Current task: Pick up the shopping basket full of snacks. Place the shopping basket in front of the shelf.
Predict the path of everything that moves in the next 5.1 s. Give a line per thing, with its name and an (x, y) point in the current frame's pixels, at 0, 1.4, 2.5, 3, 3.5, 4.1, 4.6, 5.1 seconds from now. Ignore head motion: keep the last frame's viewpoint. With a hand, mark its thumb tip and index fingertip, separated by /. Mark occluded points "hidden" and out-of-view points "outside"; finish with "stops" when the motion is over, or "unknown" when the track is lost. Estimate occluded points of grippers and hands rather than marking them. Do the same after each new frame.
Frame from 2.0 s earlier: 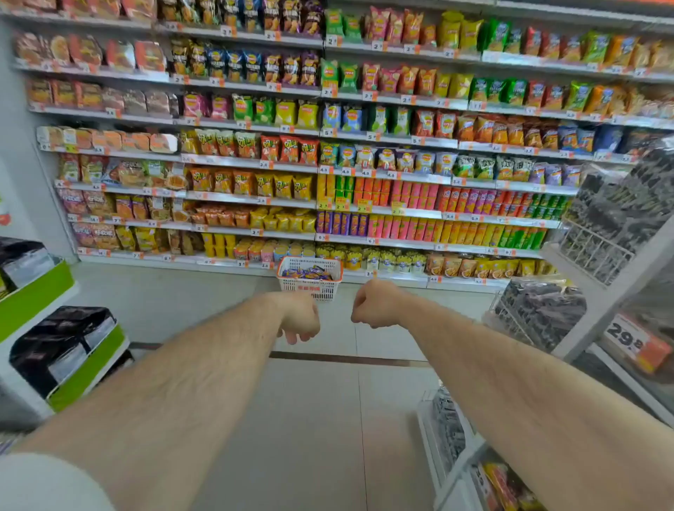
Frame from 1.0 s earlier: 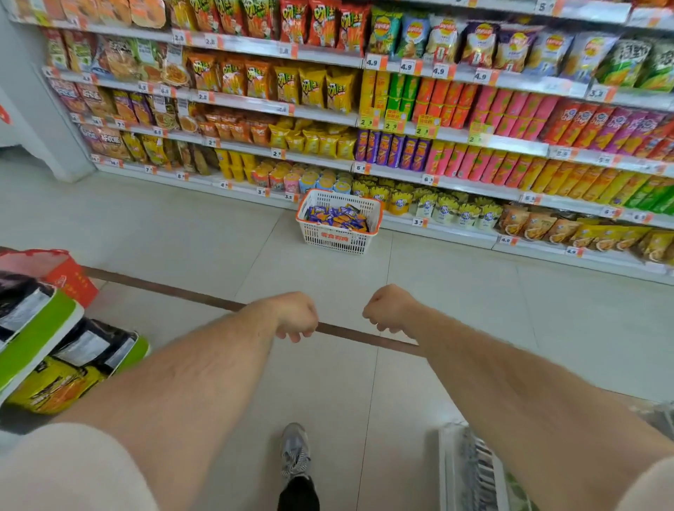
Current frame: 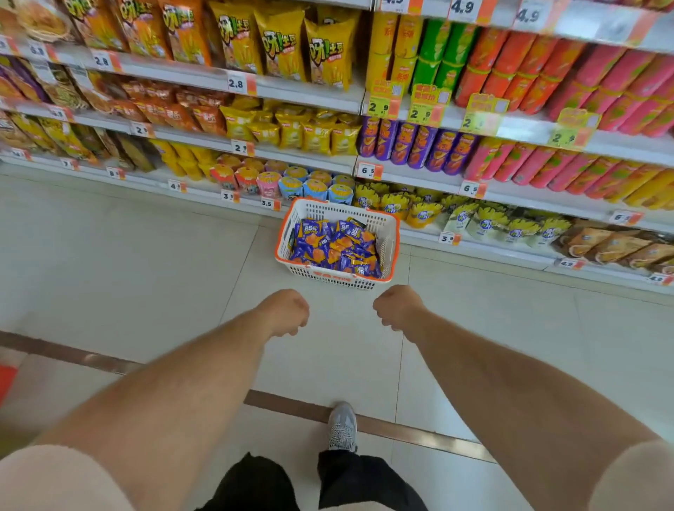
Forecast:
white shopping basket with orange handles: (337, 245) (337, 245) (338, 244) (337, 238) (334, 242) (279, 294) (187, 456) outside
blue and orange snack packet: hidden (350, 237) (350, 237) (350, 237) (341, 238) (275, 281) (180, 419) outside
left hand: (298, 318)/(304, 319) (352, 248)/(353, 250) (295, 221)/(283, 222) (334, 211)/(335, 213) (319, 211)/(318, 218) (248, 283)/(248, 294) (113, 509)/(118, 504) outside
right hand: (382, 309)/(380, 311) (382, 247)/(393, 252) (332, 223)/(330, 226) (354, 221)/(353, 222) (343, 217)/(346, 218) (277, 257)/(285, 257) (165, 413)/(166, 408) outside

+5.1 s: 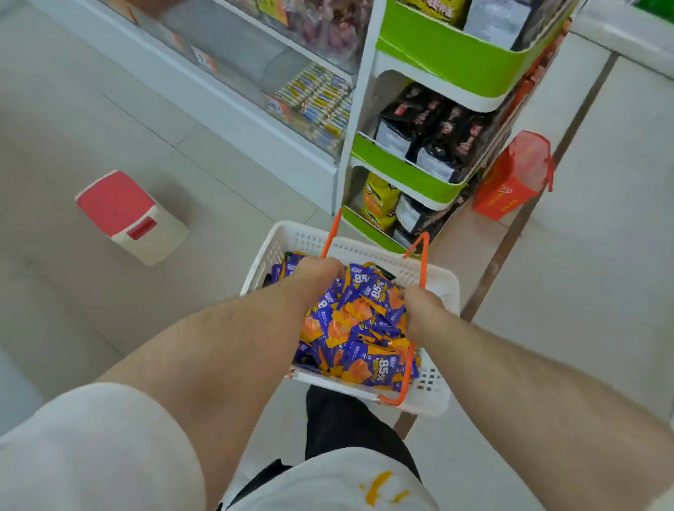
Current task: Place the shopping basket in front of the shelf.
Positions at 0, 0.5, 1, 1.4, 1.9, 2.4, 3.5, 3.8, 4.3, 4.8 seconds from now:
white shopping basket with orange handles: (351, 316) (279, 216) (182, 136) (146, 98) (131, 68) (129, 72) (170, 116) (180, 128) (192, 142) (191, 145)
blue and orange snack packet: (369, 297) (303, 211) (225, 145) (188, 112) (167, 83) (164, 86) (192, 122) (200, 130) stops
left hand: (342, 277)/(332, 277) (253, 161)/(248, 167) (149, 83)/(156, 94) (118, 43)/(117, 45) (105, 31)/(103, 29) (110, 40)/(107, 39) (157, 89)/(155, 89) (145, 89)/(146, 92) (153, 113)/(150, 107) (168, 111)/(173, 94)
right hand: (400, 297)/(403, 301) (317, 193)/(321, 196) (223, 106)/(228, 116) (181, 76)/(189, 91) (154, 51)/(161, 65) (149, 61)/(156, 73) (192, 126)/(190, 126) (208, 144)/(212, 154) (215, 168)/(220, 175) (215, 141)/(225, 141)

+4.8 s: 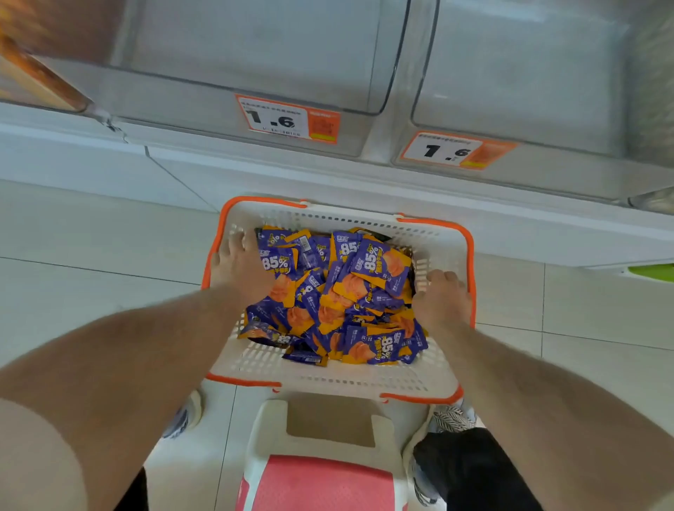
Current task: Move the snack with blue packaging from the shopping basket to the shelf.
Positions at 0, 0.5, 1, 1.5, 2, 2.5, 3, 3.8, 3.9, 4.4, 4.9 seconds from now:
blue and orange snack packet: (361, 272) (361, 272) (353, 272) (370, 252) (409, 245) (485, 128) outside outside outside outside outside
left hand: (268, 275)/(246, 228) (304, 225)/(312, 199) (331, 237)/(329, 236) (346, 223)/(344, 237) (388, 185)/(396, 191) outside outside outside outside outside (415, 129)/(419, 124)
right hand: (425, 292)/(432, 276) (349, 286)/(376, 244) (344, 272)/(372, 243) (361, 248)/(384, 235) (416, 231)/(419, 226) (496, 116)/(530, 131) outside outside outside outside (427, 148)/(427, 157)

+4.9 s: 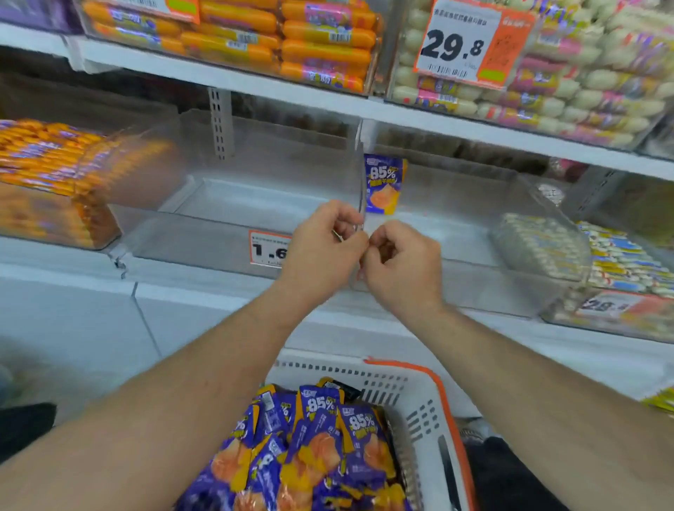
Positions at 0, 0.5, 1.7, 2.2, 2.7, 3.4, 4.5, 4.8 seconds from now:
blue and orange snack packet: (383, 185) (383, 185) (383, 185) (383, 185) (384, 186) (383, 225) stops
blue and orange snack packet: (320, 427) (320, 427) (350, 343) (325, 173) (318, 169) (323, 171) (439, 217) (433, 242)
left hand: (361, 235)/(363, 225) (307, 395)/(313, 389) (342, 313)/(356, 314) (294, 156)/(300, 150) (295, 166)/(304, 157) (296, 169)/(309, 158) (364, 194)/(371, 177) (362, 198)/(380, 196)
right hand: (372, 244)/(373, 253) (323, 441)/(356, 441) (347, 314)/(347, 327) (395, 190)/(410, 195) (376, 195)/(392, 196) (388, 227)/(388, 228) (445, 220)/(453, 212) (432, 247)/(442, 236)

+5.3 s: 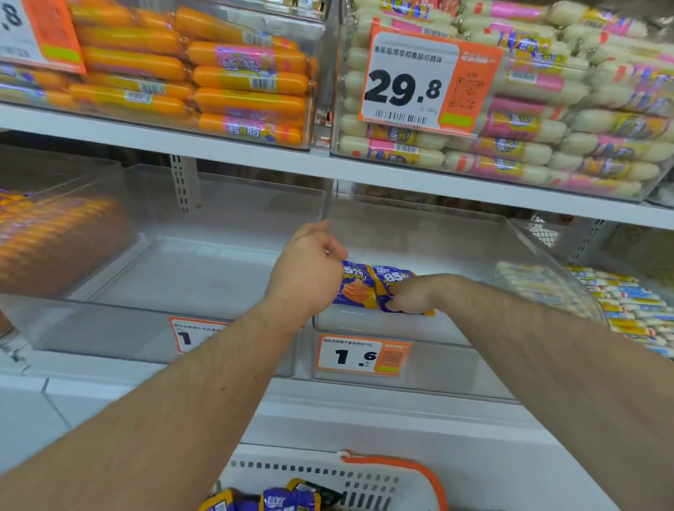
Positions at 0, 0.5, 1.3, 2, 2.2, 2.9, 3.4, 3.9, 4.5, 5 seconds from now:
blue and orange snack packet: hidden hidden outside outside outside (438, 281) (464, 320) (453, 300) (453, 298) (449, 326)
left hand: (323, 251)/(346, 256) (324, 247)/(345, 255) (273, 510)/outside outside (292, 499)/(298, 487) (413, 287)/(404, 281) (356, 295)/(342, 269) (353, 292)/(345, 279) (354, 294)/(344, 282) (303, 486)/(313, 458)
right hand: (391, 301)/(403, 313) (384, 295)/(398, 304) outside outside/(282, 476) outside/(293, 431) (493, 317)/(472, 284) (484, 333)/(488, 326) (464, 321)/(448, 297) (457, 296)/(449, 286) (338, 477)/(342, 483)

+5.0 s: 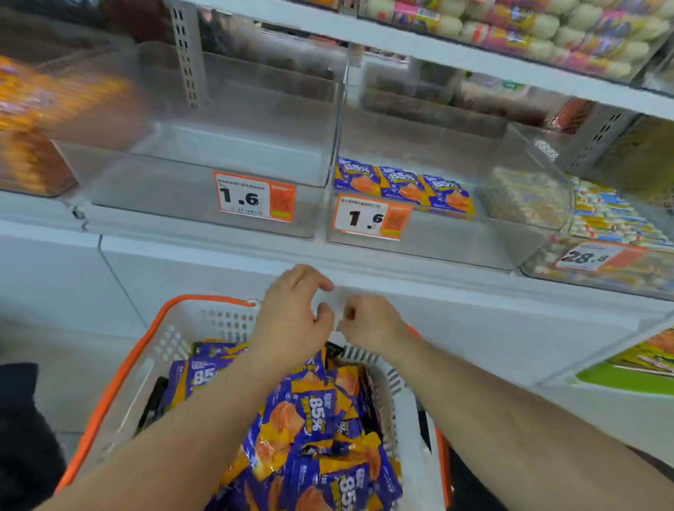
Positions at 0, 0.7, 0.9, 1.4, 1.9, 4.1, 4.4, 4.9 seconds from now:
blue and orange snack packet: (351, 388) (351, 388) (356, 387) (329, 348) (306, 341) (357, 230) stops
left hand: (323, 304)/(329, 290) (307, 376)/(314, 373) (312, 374)/(302, 360) (315, 350)/(309, 320) (281, 305)/(327, 321) (342, 200)/(322, 176) (322, 240)/(304, 190) (282, 390)/(286, 367)
right hand: (344, 319)/(346, 324) (376, 392)/(374, 394) (363, 358)/(365, 360) (360, 349)/(354, 339) (307, 369)/(310, 359) (371, 195)/(375, 201) (365, 231)/(357, 227) (299, 440)/(305, 378)

